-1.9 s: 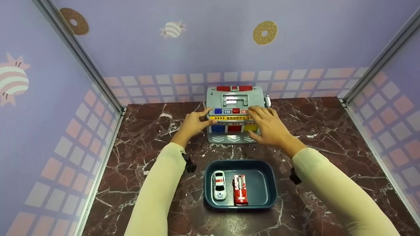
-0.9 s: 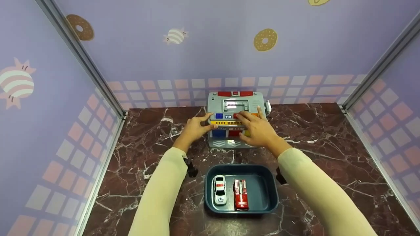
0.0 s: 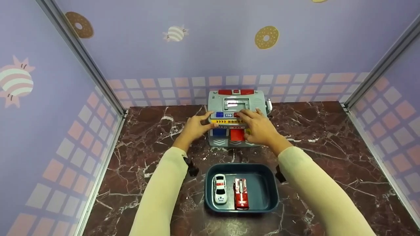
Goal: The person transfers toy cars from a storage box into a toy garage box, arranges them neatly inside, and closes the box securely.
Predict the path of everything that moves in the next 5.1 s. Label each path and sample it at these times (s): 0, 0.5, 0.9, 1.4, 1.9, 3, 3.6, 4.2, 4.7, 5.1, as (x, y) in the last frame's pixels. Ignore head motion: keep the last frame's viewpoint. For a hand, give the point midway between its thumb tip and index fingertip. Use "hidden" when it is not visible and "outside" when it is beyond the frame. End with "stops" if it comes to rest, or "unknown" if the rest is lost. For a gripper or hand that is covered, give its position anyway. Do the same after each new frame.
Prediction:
right hand: (239, 120) (241, 120) (240, 120) (240, 123) (246, 129) (249, 157) (247, 169) (242, 181) (239, 186) (236, 189)

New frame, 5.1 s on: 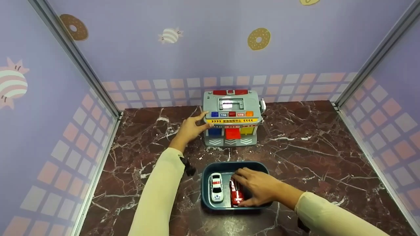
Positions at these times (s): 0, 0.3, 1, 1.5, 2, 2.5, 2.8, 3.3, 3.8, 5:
red toy fire truck: (236, 191) (237, 191) (236, 190) (236, 190) (236, 189) (236, 186) (238, 183) (240, 174) (242, 168) (246, 156)
right hand: (232, 187) (232, 186) (230, 185) (229, 185) (229, 184) (230, 181) (231, 178) (235, 169) (238, 164) (242, 153)

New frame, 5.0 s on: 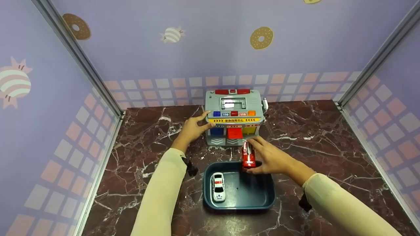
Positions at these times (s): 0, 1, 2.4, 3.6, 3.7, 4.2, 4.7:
red toy fire truck: (248, 156) (250, 148) (245, 146) (236, 148) stops
right hand: (244, 153) (245, 143) (240, 143) (232, 143) stops

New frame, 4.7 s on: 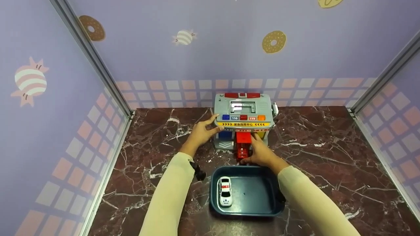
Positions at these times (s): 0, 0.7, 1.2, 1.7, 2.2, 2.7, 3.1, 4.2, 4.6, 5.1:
right hand: (239, 145) (240, 144) (240, 143) (241, 142) (244, 142) (245, 141) (243, 139) (243, 134) stops

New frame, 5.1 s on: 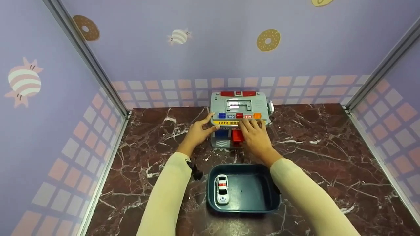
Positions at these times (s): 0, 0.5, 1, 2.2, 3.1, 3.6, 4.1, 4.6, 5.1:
right hand: (238, 130) (237, 130) (239, 126) (234, 130) (239, 127) (240, 125) (242, 121) stops

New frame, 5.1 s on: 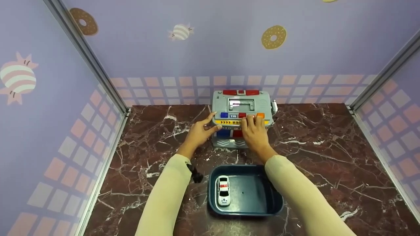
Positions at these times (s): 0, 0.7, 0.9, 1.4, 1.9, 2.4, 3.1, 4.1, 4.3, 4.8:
right hand: (243, 119) (243, 120) (243, 120) (243, 121) (242, 126) (243, 130) (247, 132) (248, 140) (247, 139) (240, 134)

